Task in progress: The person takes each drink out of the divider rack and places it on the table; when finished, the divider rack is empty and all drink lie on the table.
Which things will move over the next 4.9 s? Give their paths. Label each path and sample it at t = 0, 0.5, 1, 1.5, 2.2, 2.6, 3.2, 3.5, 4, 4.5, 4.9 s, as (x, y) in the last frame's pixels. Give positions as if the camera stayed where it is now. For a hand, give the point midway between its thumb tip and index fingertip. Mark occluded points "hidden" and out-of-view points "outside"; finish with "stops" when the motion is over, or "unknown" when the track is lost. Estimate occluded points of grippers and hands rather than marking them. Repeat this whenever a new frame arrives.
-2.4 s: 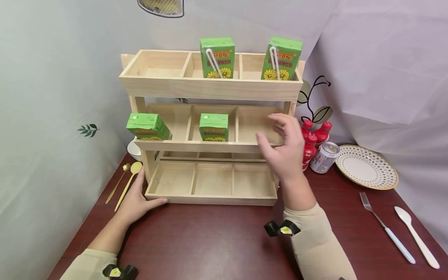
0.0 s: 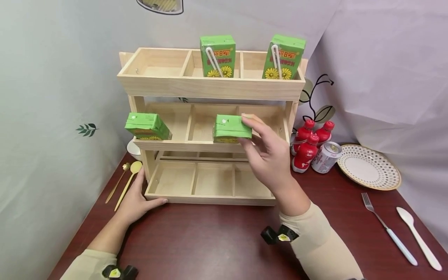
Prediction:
green drink carton: (232, 129) (246, 142) (274, 151) (297, 163) (308, 168) (308, 174) (309, 179) (309, 179) (302, 181) stops
right hand: (238, 129) (256, 141) (283, 152) (304, 163) (319, 163) (317, 168) (318, 173) (318, 174) (323, 167) (332, 156) (302, 156)

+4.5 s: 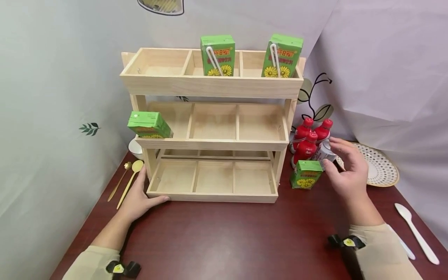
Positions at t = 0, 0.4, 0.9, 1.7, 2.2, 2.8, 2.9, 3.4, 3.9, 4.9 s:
green drink carton: (149, 125) (149, 125) (149, 125) (149, 125) (149, 125) (149, 125) (149, 125) (151, 124) (157, 130) (177, 134)
right hand: (330, 153) (300, 152) (267, 144) (209, 147) (179, 136) (158, 128) (155, 125) (154, 123) (163, 128) (184, 135)

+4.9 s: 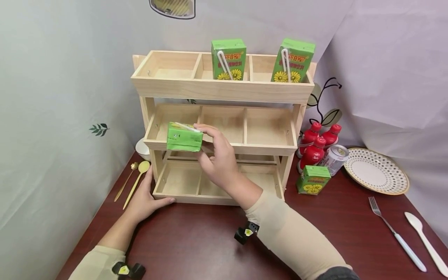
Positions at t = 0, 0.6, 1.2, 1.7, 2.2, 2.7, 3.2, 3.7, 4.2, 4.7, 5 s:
green drink carton: (185, 137) (200, 143) (226, 158) (254, 162) (271, 174) (298, 187) (317, 197) (330, 200) (343, 197) (344, 188) (343, 185)
right hand: (193, 138) (207, 143) (233, 158) (260, 165) (278, 176) (307, 188) (327, 196) (339, 197) (352, 196) (354, 187) (351, 183)

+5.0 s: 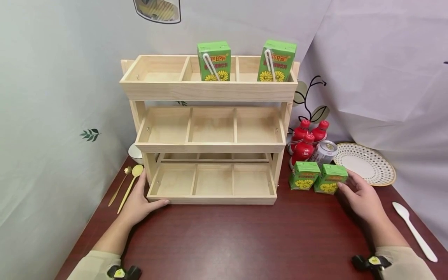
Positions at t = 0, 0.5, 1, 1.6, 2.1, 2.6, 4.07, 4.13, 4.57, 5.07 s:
green drink carton with straw: (277, 61) (277, 61) (277, 61) (277, 61) (277, 61) (276, 61) (285, 56) (288, 55) (301, 46) (322, 71)
right hand: (339, 177) (339, 176) (343, 163) (337, 106) (307, 51) (277, 52) (291, 47) (294, 46) (311, 36) (333, 69)

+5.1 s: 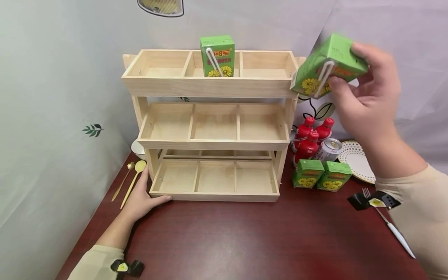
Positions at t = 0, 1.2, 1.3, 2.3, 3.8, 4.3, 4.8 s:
green drink carton with straw: (328, 67) (315, 143) (316, 149) (314, 194) stops
right hand: (341, 65) (327, 141) (329, 147) (323, 191) (320, 194) (325, 191) (321, 186)

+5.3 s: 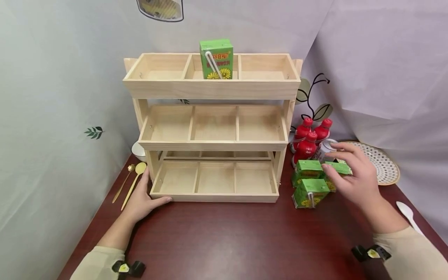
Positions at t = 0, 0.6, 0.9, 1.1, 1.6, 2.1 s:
right hand: (325, 160) (336, 104) (325, 87) (319, 77) (289, 51) unknown

